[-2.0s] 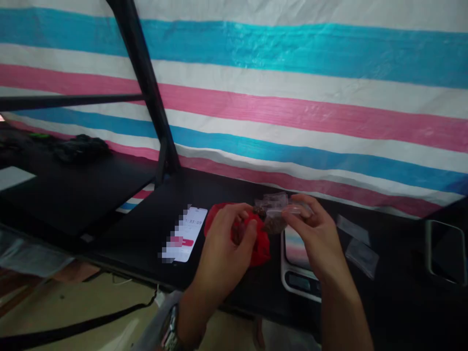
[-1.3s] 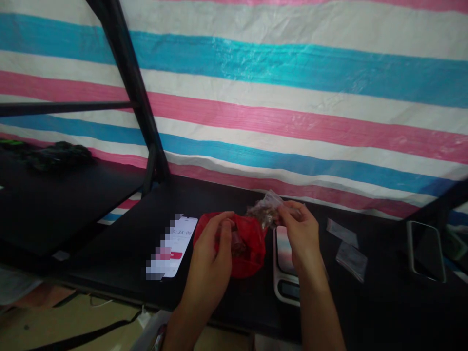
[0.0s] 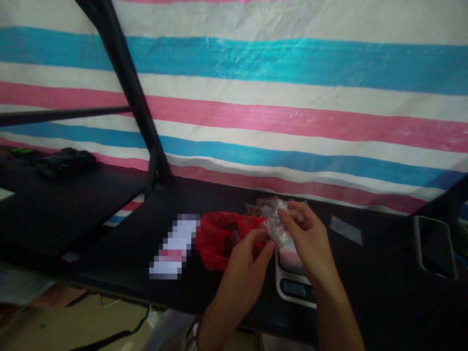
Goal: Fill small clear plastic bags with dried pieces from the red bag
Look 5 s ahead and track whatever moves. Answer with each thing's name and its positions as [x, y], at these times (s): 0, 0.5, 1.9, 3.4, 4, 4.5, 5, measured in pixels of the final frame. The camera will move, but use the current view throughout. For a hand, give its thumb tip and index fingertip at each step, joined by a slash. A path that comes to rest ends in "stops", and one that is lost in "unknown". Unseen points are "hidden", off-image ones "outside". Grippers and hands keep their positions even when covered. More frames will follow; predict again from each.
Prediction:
small clear zip bag: [276, 226] [258, 226] [233, 234] [199, 237] [197, 241] [214, 235] [212, 229]
red plastic bag: [223, 240] [223, 240] [223, 240] [223, 245] [224, 244] [232, 246] [236, 241]
small clear plastic scoop cup: [234, 239] hidden hidden hidden [238, 237] [241, 236] [244, 235]
left hand: [272, 239]/[274, 234] [260, 238]/[261, 242] [235, 243]/[239, 224] [211, 221]/[214, 226] [213, 224]/[217, 231] [224, 221]/[231, 225] [221, 217]/[225, 219]
right hand: [279, 207]/[285, 205] [257, 211]/[265, 209] [234, 233]/[231, 235] [231, 236]/[230, 242] [245, 225]/[245, 224] [240, 228]/[238, 227] [253, 225]/[250, 221]

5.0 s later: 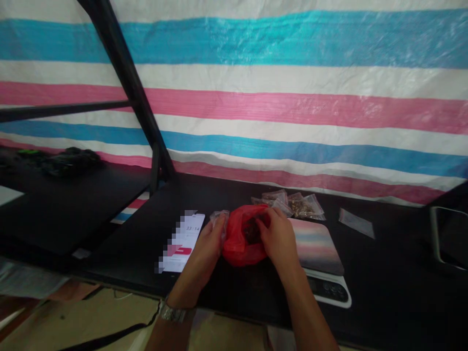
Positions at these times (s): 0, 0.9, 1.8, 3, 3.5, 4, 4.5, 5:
small clear zip bag: [219, 224] [228, 219] [218, 216] [245, 235] [238, 251] [239, 254] [218, 239] [221, 238]
red plastic bag: [245, 236] [253, 246] [250, 249] [231, 235] [231, 235] [231, 235] [235, 235] [237, 242]
small clear plastic scoop cup: [252, 230] hidden hidden [248, 222] [253, 228] [250, 236] [247, 229] [243, 219]
left hand: [228, 211]/[232, 214] [232, 206]/[237, 211] [212, 203]/[222, 207] [255, 233]/[252, 217] [251, 250]/[249, 253] [252, 252]/[249, 256] [233, 225]/[233, 234] [234, 237]/[232, 228]
right hand: [260, 220]/[258, 215] [264, 222]/[264, 218] [258, 224]/[257, 225] [253, 226]/[247, 219] [256, 232]/[251, 229] [252, 238]/[246, 234] [244, 236]/[241, 236] [245, 219]/[246, 215]

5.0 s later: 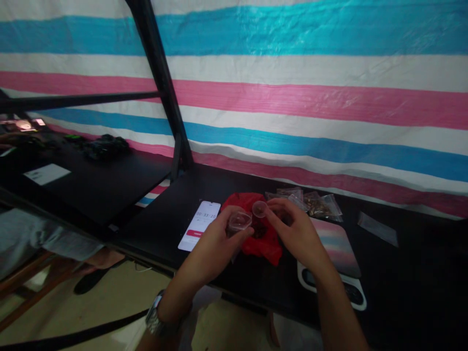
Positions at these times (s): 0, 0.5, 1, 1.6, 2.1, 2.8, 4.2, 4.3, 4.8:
small clear zip bag: [238, 225] [242, 225] [239, 242] [229, 226] [235, 222] [229, 224] [231, 223] [231, 222] [234, 219]
red plastic bag: [254, 230] [254, 230] [254, 230] [249, 226] stops
small clear plastic scoop cup: [260, 211] [250, 209] [255, 228] [249, 225] [250, 209] [248, 223] [254, 219] stops
left hand: [251, 226]/[249, 218] [252, 224]/[251, 215] [248, 243]/[246, 243] [244, 218]/[240, 216] [241, 224]/[242, 215] [236, 225]/[237, 219] [239, 225]/[238, 217] [239, 225]/[238, 217] [245, 221]/[241, 214]
right hand: [262, 210]/[262, 207] [257, 217]/[256, 202] [263, 227]/[258, 221] [251, 225]/[250, 226] [253, 211]/[255, 207] [257, 223]/[254, 219] [262, 216]/[259, 213] [264, 216]/[262, 212] [256, 219]/[255, 217]

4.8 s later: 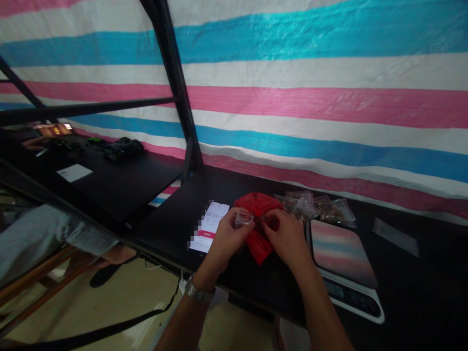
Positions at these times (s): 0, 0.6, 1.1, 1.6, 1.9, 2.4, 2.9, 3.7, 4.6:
small clear zip bag: [244, 220] [234, 217] [237, 215] [235, 213] [246, 234] [258, 246] [250, 231] [237, 223] [231, 221]
red plastic bag: [258, 224] [263, 231] [267, 233] [265, 229] [260, 218] [260, 218] [260, 218] [258, 210] [255, 212]
small clear plastic scoop cup: [264, 222] [265, 226] [268, 230] [275, 222] [269, 220] [272, 217] [278, 225] [263, 224] [263, 229]
left hand: [255, 223]/[250, 216] [250, 213]/[242, 209] [253, 212]/[242, 204] [250, 211]/[239, 204] [258, 238]/[255, 229] [271, 246]/[269, 246] [264, 229]/[258, 226] [248, 228]/[238, 220] [247, 219]/[232, 218]
right hand: [265, 221]/[264, 219] [276, 221]/[271, 216] [279, 224]/[274, 219] [280, 222]/[277, 217] [278, 218]/[272, 213] [280, 217]/[275, 213] [278, 227]/[273, 222] [263, 226]/[262, 221] [263, 237]/[261, 231]

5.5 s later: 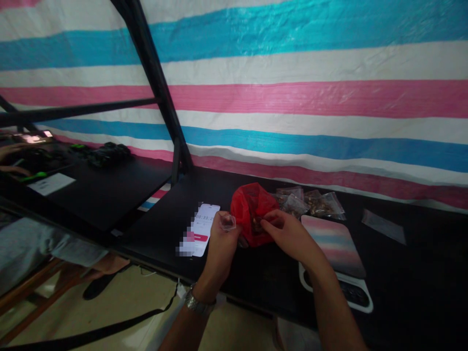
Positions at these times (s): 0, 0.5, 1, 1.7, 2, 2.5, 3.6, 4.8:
small clear zip bag: [237, 229] [252, 235] [250, 230] [251, 226] [251, 223] [242, 231] [242, 232] [227, 227]
small clear plastic scoop cup: [258, 225] [265, 227] [271, 229] [255, 215] [259, 206] [257, 214] [257, 217] [249, 224]
right hand: [260, 221]/[259, 223] [261, 230]/[264, 235] [274, 225]/[272, 230] [258, 223]/[254, 211] [263, 215]/[260, 203] [259, 218]/[256, 213] [262, 223]/[258, 219] [253, 227]/[250, 223]

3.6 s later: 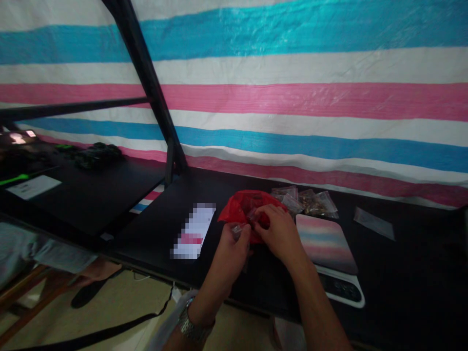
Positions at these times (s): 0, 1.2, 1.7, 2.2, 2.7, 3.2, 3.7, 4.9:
small clear zip bag: [238, 232] [223, 228] [222, 227] [219, 221] [219, 221] [221, 222] hidden [220, 224]
red plastic bag: [248, 214] [246, 220] [248, 222] [245, 223] [245, 226] [248, 230] [245, 233] [245, 236]
small clear plastic scoop cup: [253, 216] [245, 224] [244, 223] [251, 212] [248, 216] hidden hidden [249, 226]
left hand: [248, 224]/[245, 225] [234, 215]/[232, 218] [236, 213]/[229, 217] stops
right hand: [258, 223]/[254, 219] [249, 227]/[246, 223] [248, 226]/[245, 222] [257, 214]/[256, 209] [249, 221]/[248, 216] [250, 220]/[250, 215] [246, 223]/[246, 219] [254, 228]/[248, 222]

